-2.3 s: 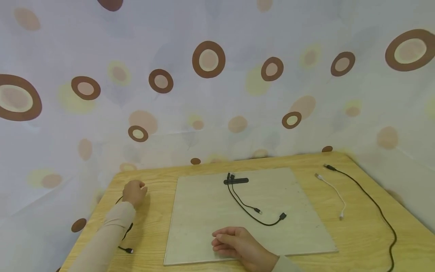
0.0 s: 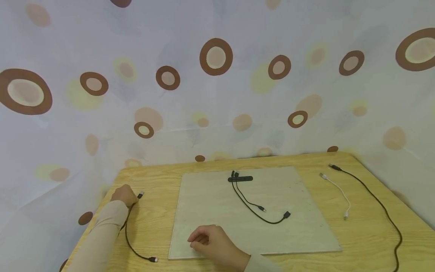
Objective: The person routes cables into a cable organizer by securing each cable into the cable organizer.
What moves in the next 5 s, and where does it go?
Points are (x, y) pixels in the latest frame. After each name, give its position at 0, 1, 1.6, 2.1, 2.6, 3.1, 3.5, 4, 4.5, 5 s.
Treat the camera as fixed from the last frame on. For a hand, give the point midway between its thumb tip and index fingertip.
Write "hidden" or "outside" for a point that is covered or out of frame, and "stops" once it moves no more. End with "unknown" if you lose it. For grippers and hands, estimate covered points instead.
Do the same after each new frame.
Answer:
short black USB cable: (126, 230) (127, 230) (127, 230) (129, 229) (129, 229) (129, 229) (131, 229) (148, 225) (167, 222) (198, 222)
left hand: (143, 199) (144, 199) (144, 198) (144, 197) (146, 198) (146, 198) (156, 195) (171, 186) (183, 181) (201, 178)
right hand: (196, 239) (162, 258) (162, 254) (164, 252) (165, 253) (163, 256) (163, 253) (184, 246) (208, 233) (241, 221)

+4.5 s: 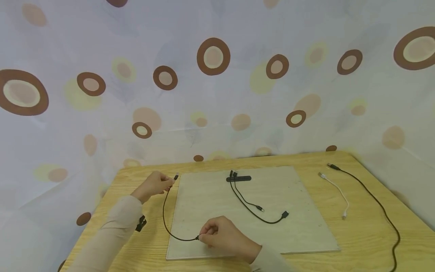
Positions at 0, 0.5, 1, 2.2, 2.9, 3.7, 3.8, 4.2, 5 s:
short black USB cable: (164, 222) (195, 222) (228, 221) (257, 206) stops
left hand: (181, 182) (199, 179) (224, 174) (245, 173) (242, 175) stops
right hand: (206, 234) (239, 221) (268, 214) (295, 199) (288, 199) (289, 198) (289, 198) (291, 198) (292, 196)

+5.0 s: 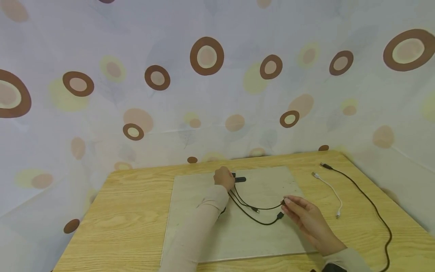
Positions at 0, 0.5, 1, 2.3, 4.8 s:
left hand: (237, 177) (237, 177) (237, 177) (240, 180) (300, 234)
right hand: (287, 196) (289, 192) (295, 198) (304, 186) unknown

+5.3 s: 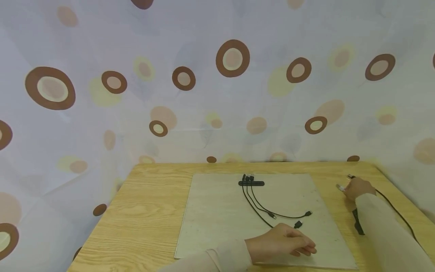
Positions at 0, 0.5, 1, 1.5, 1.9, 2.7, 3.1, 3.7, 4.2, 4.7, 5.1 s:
short white USB cable: hidden (343, 186) (357, 206) (359, 206) (337, 205) (318, 217) (317, 220) (306, 221) (286, 218) (266, 203) (259, 197)
left hand: (313, 239) (312, 243) (311, 241) (308, 235) (303, 226) (303, 233) (301, 236) (290, 237) (269, 230) (253, 216) (246, 209)

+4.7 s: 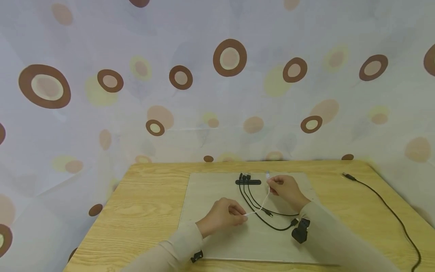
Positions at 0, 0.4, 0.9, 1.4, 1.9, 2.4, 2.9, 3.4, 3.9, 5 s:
short white USB cable: (263, 202) (256, 195) (250, 192) (248, 192) (249, 193) (249, 193) (249, 194) stops
left hand: (251, 214) (243, 207) (239, 202) (240, 201) (239, 201) (239, 202) (238, 203) (238, 204) (238, 203) (239, 199)
right hand: (271, 180) (264, 177) (259, 176) stops

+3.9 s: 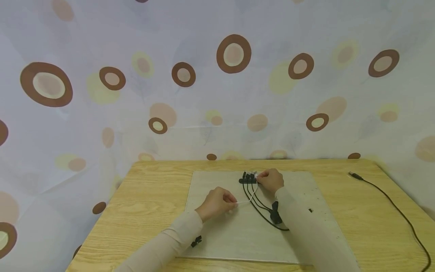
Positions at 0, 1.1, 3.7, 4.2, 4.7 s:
long black USB cable: (404, 215) (404, 215) hidden (356, 186) (357, 186)
left hand: (241, 202) (242, 198) (275, 227) (276, 228) (278, 230)

